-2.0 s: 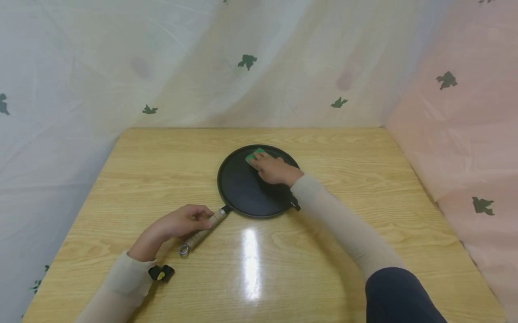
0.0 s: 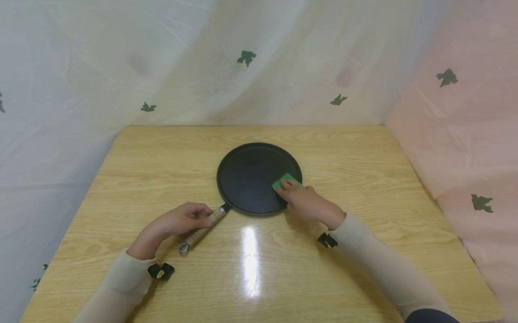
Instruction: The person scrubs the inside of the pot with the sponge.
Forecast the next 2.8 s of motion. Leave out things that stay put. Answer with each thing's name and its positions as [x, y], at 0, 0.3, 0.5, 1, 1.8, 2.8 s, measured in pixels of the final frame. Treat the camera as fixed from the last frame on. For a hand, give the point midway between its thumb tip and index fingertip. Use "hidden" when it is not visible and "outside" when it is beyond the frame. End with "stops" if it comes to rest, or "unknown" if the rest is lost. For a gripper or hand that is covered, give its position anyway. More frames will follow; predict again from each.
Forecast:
green sponge: [285, 185] [281, 190] [277, 193] [262, 196] [242, 185] [262, 163]
right hand: [282, 195] [277, 201] [272, 204] [256, 209] [235, 194] [260, 171]

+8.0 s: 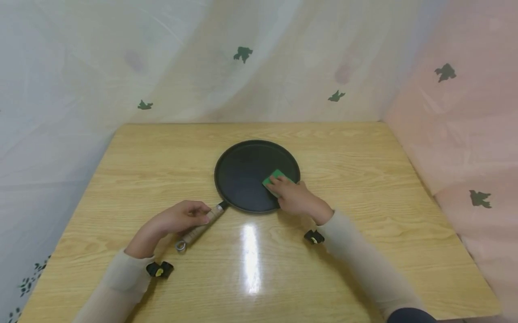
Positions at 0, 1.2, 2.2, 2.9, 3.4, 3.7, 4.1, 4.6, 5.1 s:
green sponge: [276, 181] [248, 184] [266, 166] [275, 177] [262, 187] [253, 187] [243, 179] [248, 172] [263, 174]
right hand: [274, 190] [244, 191] [266, 172] [272, 185] [258, 197] [249, 196] [242, 186] [248, 180] [262, 181]

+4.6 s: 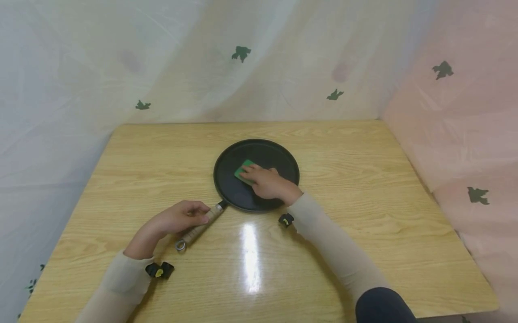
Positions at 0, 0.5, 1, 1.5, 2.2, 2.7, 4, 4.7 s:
green sponge: [247, 170] [262, 173] [254, 182] [251, 169] [268, 173] [258, 182] [228, 169] [237, 154]
right hand: [247, 179] [261, 180] [250, 190] [250, 177] [267, 182] [258, 193] [223, 177] [233, 160]

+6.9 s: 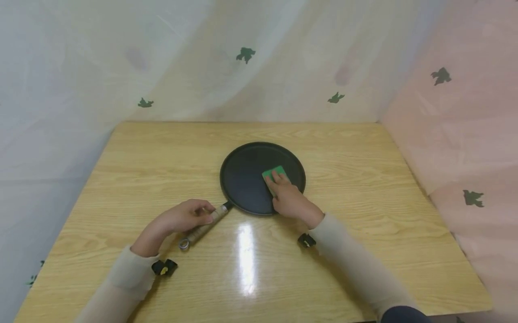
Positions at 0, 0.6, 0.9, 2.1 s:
green sponge: [275, 177] [251, 186] [237, 185] [241, 156]
right hand: [271, 186] [247, 195] [233, 192] [238, 163]

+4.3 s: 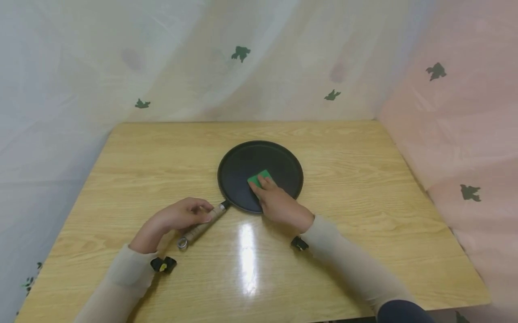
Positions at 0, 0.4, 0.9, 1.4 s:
green sponge: [261, 181] [244, 183] [231, 173] [239, 156]
right hand: [256, 190] [240, 192] [226, 179] [234, 161]

